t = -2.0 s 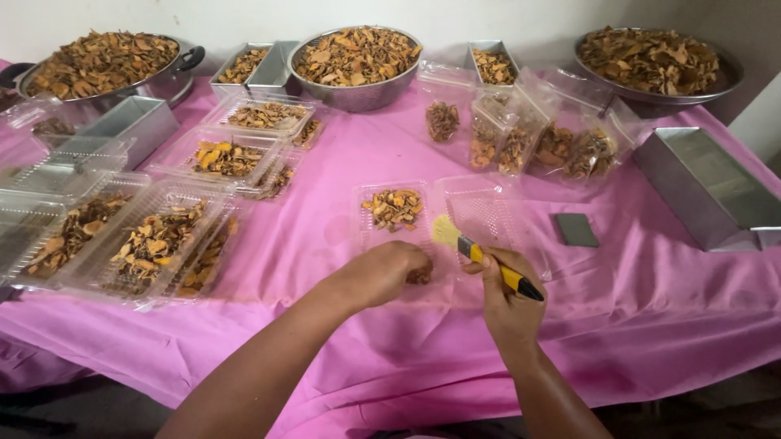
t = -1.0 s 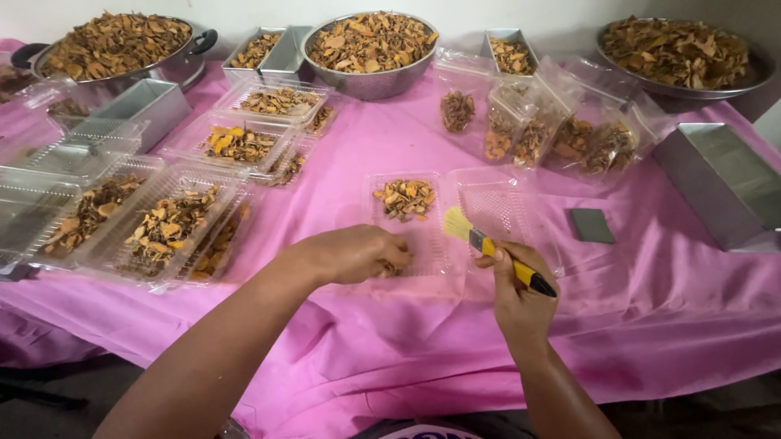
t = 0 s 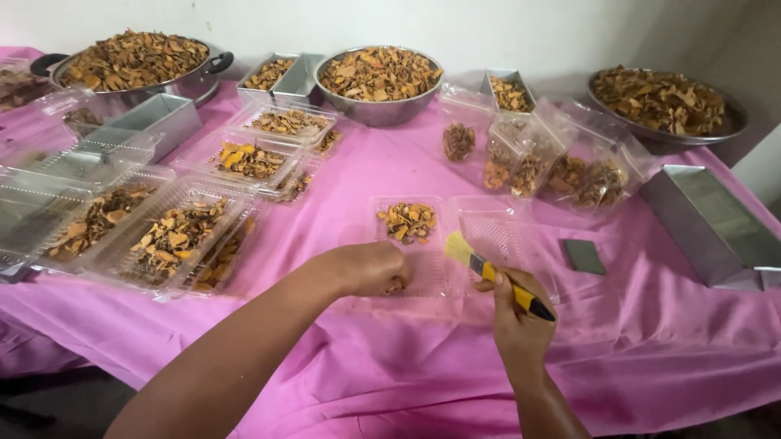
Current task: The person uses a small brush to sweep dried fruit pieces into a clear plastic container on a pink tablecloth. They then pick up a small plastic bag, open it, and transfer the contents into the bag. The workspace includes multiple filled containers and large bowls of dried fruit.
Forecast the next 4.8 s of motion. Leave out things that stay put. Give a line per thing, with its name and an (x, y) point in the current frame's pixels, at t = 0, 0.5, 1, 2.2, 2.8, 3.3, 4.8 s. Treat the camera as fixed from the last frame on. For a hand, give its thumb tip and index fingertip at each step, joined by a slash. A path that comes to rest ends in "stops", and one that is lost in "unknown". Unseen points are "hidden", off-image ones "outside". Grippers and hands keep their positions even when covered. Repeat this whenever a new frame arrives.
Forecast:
left hand: (385, 283)/(377, 285) (408, 271)/(427, 257) (410, 249)/(415, 239) (417, 187)/(416, 194) (427, 258)/(417, 279) (402, 289)/(403, 297) (393, 308)/(412, 306)
right hand: (498, 277)/(493, 268) (516, 268)/(501, 261) (506, 270)/(489, 265) (521, 269)/(510, 265) (517, 273)/(505, 269) (513, 275)/(500, 277) (506, 271)/(500, 267)

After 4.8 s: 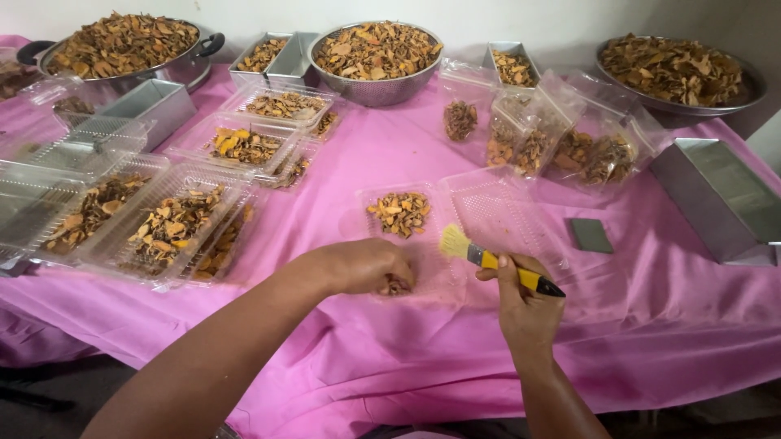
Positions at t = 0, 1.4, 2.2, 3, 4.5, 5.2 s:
yellow-handled paintbrush: (500, 262) (503, 264) (481, 255) (515, 259) (497, 276) (492, 274)
left hand: (388, 296)/(408, 294) (395, 275)/(401, 282) (412, 223)/(412, 214) (378, 205)/(411, 190) (379, 291)/(386, 298) (381, 293)/(372, 293)
right hand: (502, 257)/(495, 253) (508, 259)/(495, 257) (489, 252)/(478, 244) (522, 254)/(509, 252) (497, 270)/(494, 265) (491, 269)/(485, 265)

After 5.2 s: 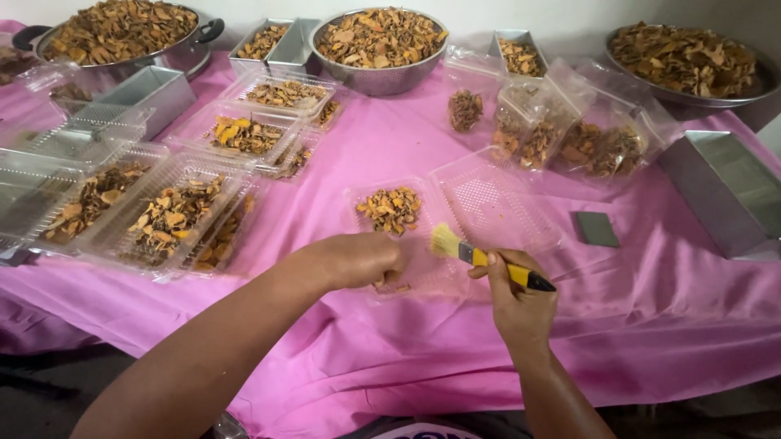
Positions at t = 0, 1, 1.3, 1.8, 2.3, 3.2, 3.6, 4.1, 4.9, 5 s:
yellow-handled paintbrush: (492, 261) (491, 248) (507, 256) (499, 258) (501, 257) (511, 262) (529, 251) (488, 187) (522, 208) (511, 217)
clear plastic clamshell container: (443, 223) (443, 223) (443, 223) (443, 223) (443, 223) (458, 221) (456, 217) (409, 212) (418, 213) (417, 211)
small heap of dried fruit pieces: (389, 209) (389, 209) (389, 209) (389, 209) (389, 209) (409, 199) (411, 229) (424, 257) (442, 256) (443, 256)
left hand: (381, 281)/(372, 280) (407, 194)/(408, 179) (404, 227)/(413, 229) (377, 260)/(375, 273) (388, 258)/(387, 263) (371, 176)/(384, 176) (346, 228)/(366, 226) (405, 303)/(420, 289) (452, 294)/(458, 290) (451, 296)/(458, 292)
right hand: (491, 255)/(485, 251) (499, 242)/(486, 238) (513, 251)/(498, 251) (504, 254)/(494, 247) (509, 252)/(497, 249) (517, 256)/(507, 257) (520, 255)/(518, 243) (482, 195)/(481, 181) (521, 208)/(523, 222) (508, 214)/(507, 213)

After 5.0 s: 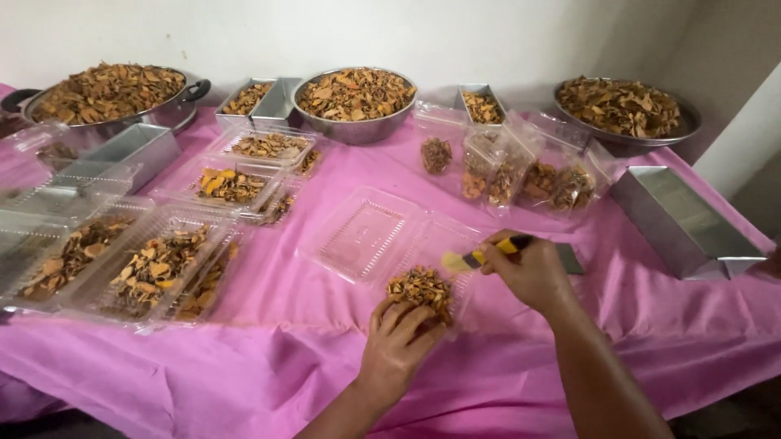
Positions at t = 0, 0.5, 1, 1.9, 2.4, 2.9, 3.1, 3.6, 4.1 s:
yellow-handled paintbrush: (487, 251) (485, 222) (504, 226) (503, 225) (492, 238) (480, 239) (466, 230) (457, 239) (393, 242)
small heap of dried fruit pieces: (421, 291) (427, 285) (436, 278) stops
left hand: (436, 331)/(442, 326) (432, 321)/(431, 298) (396, 392)/(375, 382) (408, 340)/(394, 293) (409, 338)/(396, 291) (409, 340)/(401, 295) (411, 342)/(402, 295) (410, 342)/(402, 299) (381, 427)/(391, 396)
right hand: (483, 249)/(483, 248) (464, 224)/(464, 222) (470, 237)/(469, 226) (484, 228)/(480, 225) (479, 240)/(477, 241) (472, 243)/(468, 245) (455, 236)/(449, 230) (449, 249)/(442, 232) (380, 264)/(370, 261)

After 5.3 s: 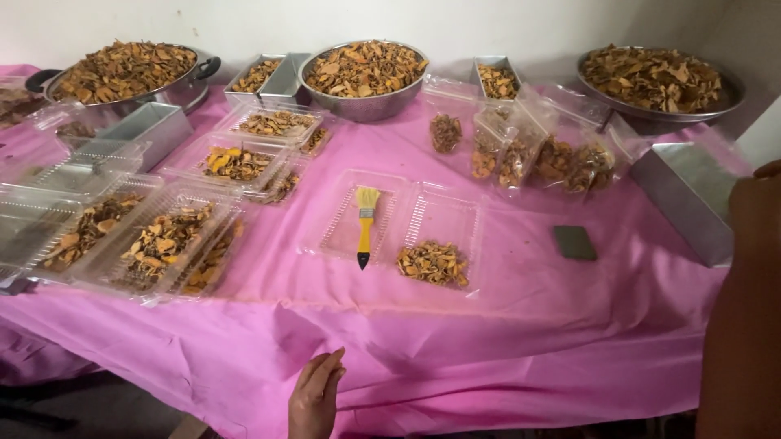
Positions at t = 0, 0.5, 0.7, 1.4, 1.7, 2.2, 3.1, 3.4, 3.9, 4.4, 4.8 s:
small clear plastic bag: (708, 165) (485, 236) (476, 249) (461, 245) (458, 247) (456, 253) (447, 245) (423, 235) (386, 216) (404, 213) (418, 212)
left hand: (342, 371)/(341, 351) (446, 326)/(418, 261) (475, 314)/(474, 209) (484, 287)/(445, 192) (472, 284)/(444, 201) (455, 280)/(447, 224) (430, 281)/(442, 204) (409, 267)/(408, 211) (364, 225)/(371, 187) (381, 227)/(389, 183) (421, 236)/(407, 180)
right hand: (750, 198)/(753, 172) (544, 205)/(533, 204) (470, 242)/(464, 202) (480, 247)/(468, 234) (455, 250)/(448, 225) (433, 251)/(432, 243) (425, 256)/(421, 234) (447, 245)/(436, 221) (436, 264)/(425, 249) (435, 229)/(430, 211) (433, 215)/(425, 192)

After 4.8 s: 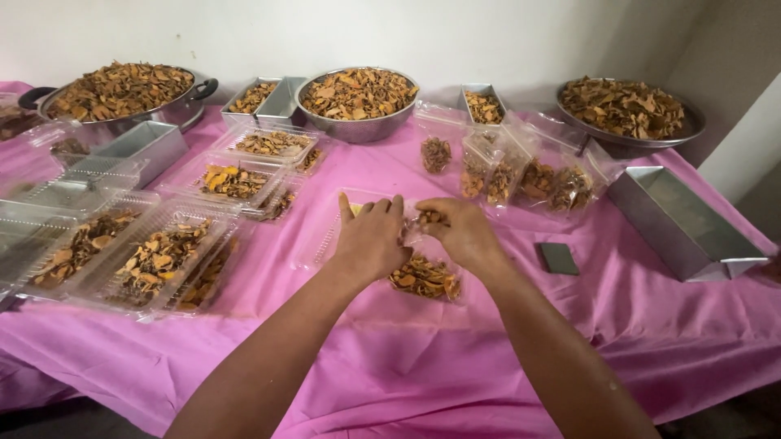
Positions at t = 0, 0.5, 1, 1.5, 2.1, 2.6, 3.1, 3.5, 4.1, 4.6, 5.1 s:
small clear plastic bag: (408, 229) (408, 219) (381, 218) (384, 225) (416, 224) (410, 230) (414, 217) (410, 228) (369, 226) (373, 228) (381, 232)
left hand: (411, 251)/(397, 198) (422, 244)/(400, 186) (391, 238)/(376, 182) (373, 243)/(373, 198) (421, 248)/(406, 194) (431, 253)/(418, 201) (418, 250)/(395, 182) (418, 263)/(396, 192) (369, 251)/(355, 192) (351, 246)/(355, 192) (364, 254)/(366, 201)
right hand: (422, 232)/(414, 210) (421, 205)/(413, 198) (419, 276)/(407, 246) (418, 242)/(412, 227) (427, 216)/(423, 204) (422, 236)/(409, 235) (430, 212)/(426, 219) (425, 224)/(408, 229) (450, 269)/(424, 238) (432, 283)/(423, 266) (427, 265)/(420, 257)

